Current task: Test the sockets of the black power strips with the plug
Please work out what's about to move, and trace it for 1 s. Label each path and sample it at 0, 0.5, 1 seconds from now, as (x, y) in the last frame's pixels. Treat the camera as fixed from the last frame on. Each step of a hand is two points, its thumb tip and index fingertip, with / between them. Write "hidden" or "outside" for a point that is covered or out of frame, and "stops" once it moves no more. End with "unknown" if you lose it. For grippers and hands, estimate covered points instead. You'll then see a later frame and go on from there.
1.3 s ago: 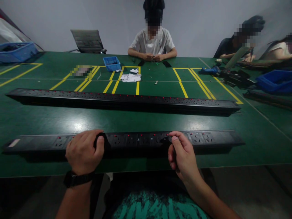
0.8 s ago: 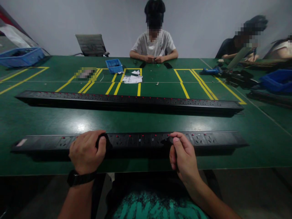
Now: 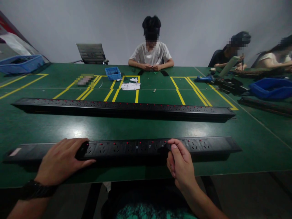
long black power strip with end label: (125, 150) (138, 149) (135, 147)
black test plug with cord: (164, 148) (179, 144) (178, 144)
left hand: (95, 156)/(88, 139) (109, 157)/(101, 143) (110, 153)/(100, 139)
right hand: (173, 146)/(170, 144) (182, 143)/(178, 141) (181, 142)/(177, 140)

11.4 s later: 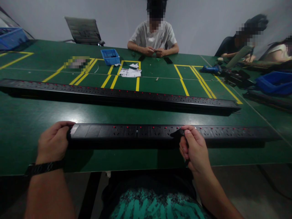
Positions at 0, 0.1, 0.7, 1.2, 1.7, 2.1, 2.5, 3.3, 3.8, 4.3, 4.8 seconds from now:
long black power strip with end label: hidden (171, 135) (176, 135) (177, 135) (179, 135) stops
black test plug with cord: (178, 134) (178, 134) (183, 133) (186, 131) (167, 134) (164, 134) (164, 134) (164, 134) (167, 133) (167, 128) (151, 135)
right hand: (185, 129)/(182, 128) (185, 129)/(182, 128) (187, 130)/(185, 130) (190, 130)/(186, 129) (172, 129)/(169, 128) (171, 129)/(168, 129) (171, 129)/(169, 129) (171, 129)/(169, 129) (173, 131)/(170, 130) (172, 127)/(168, 125) (158, 130)/(155, 130)

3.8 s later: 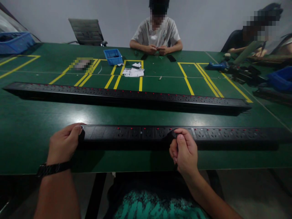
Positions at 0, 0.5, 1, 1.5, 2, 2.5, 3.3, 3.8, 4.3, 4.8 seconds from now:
black test plug with cord: (172, 136) (173, 131) (156, 137) (154, 137) (154, 137) (154, 137) (150, 135) (143, 135) stops
right hand: (178, 133)/(175, 132) (178, 130)/(174, 128) (163, 132)/(160, 132) (161, 131)/(158, 131) (162, 132)/(159, 131) (162, 132)/(159, 132) (154, 133)/(150, 132) (147, 132)/(145, 132) (147, 132)/(145, 132) (149, 132)/(146, 130)

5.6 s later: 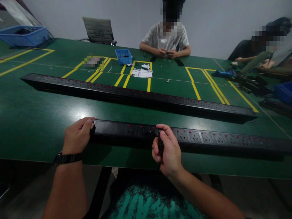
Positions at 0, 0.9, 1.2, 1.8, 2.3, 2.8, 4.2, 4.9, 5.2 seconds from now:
long black power strip with end label: (192, 139) (192, 140) (192, 140) (196, 140) (203, 140) stops
black test plug with cord: (155, 131) (152, 133) (152, 133) (158, 134) (159, 133) (163, 131) (143, 132) (146, 133) (146, 133)
left hand: (91, 121)/(96, 120) (91, 121)/(96, 120) (91, 121)/(96, 119) (147, 131)/(143, 122) (164, 132)/(157, 131) (166, 132)/(159, 126) (147, 130)/(143, 128) (147, 133)/(143, 130) (148, 133)/(145, 131)
right hand: (161, 129)/(158, 127) (158, 130)/(155, 128) (158, 130)/(154, 127) (181, 144)/(185, 138) (175, 141)/(180, 131) (175, 141)/(179, 130) (176, 141)/(179, 130) stops

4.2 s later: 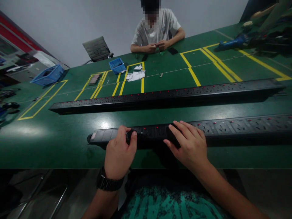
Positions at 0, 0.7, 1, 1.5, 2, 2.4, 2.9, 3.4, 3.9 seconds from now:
black test plug with cord: (131, 135) (134, 135) (134, 135) (134, 135) (110, 133) (120, 135) (122, 135) (122, 137) (117, 136)
left hand: (134, 133)/(131, 131) (135, 135)/(133, 133) (136, 135)/(134, 133) (137, 134)/(135, 132) (116, 134)/(110, 129) (122, 137)/(119, 132) (125, 136)/(121, 133) (125, 136)/(121, 133) (121, 136)/(116, 133)

